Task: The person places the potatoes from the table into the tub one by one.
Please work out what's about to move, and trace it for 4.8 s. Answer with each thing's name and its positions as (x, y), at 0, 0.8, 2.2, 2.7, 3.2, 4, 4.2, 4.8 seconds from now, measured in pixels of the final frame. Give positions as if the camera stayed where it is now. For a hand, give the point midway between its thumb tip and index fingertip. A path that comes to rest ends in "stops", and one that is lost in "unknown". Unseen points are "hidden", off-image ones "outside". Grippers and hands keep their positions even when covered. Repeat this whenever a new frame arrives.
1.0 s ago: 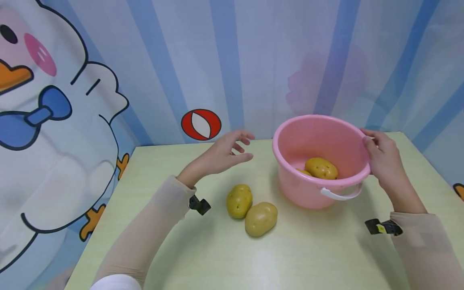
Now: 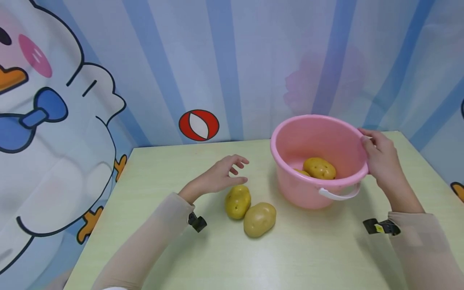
left hand: (246, 169) (241, 180) (242, 189) (242, 190) (242, 190) (239, 188) (238, 187) (238, 183)

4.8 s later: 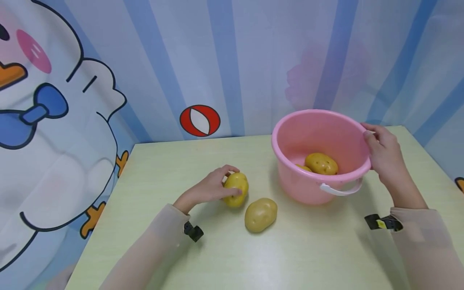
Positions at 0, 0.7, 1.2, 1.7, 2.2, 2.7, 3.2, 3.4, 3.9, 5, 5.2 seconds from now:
yellow potato: (235, 190) (235, 180) (234, 175) (235, 171) (236, 167) (239, 160) (247, 151) (251, 149) (258, 143) (276, 136) (281, 135)
left hand: (239, 178) (239, 171) (238, 166) (240, 162) (241, 157) (244, 152) (252, 144) (255, 141) (263, 135) (280, 128) (284, 127)

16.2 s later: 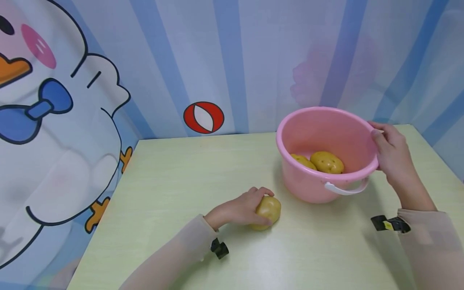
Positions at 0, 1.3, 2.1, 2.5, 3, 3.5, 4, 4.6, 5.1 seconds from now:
pale tan potato: (265, 213) (260, 205) (255, 193) (251, 182) (249, 170) (250, 161) (252, 152) (263, 142) (275, 135)
left hand: (269, 204) (264, 195) (259, 184) (255, 173) (254, 161) (254, 153) (256, 145) (267, 135) (278, 128)

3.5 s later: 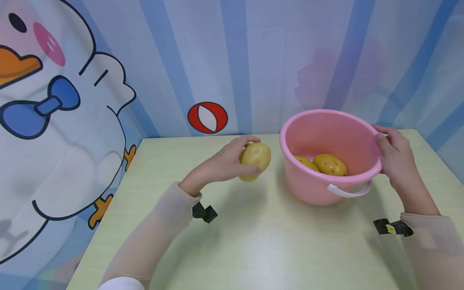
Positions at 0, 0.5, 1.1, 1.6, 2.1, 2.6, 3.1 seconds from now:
pale tan potato: (254, 161) (255, 153) (267, 143) (279, 136) (294, 130) (305, 127) (310, 126)
left hand: (257, 154) (259, 146) (271, 136) (282, 129) (296, 123) (306, 122) (310, 121)

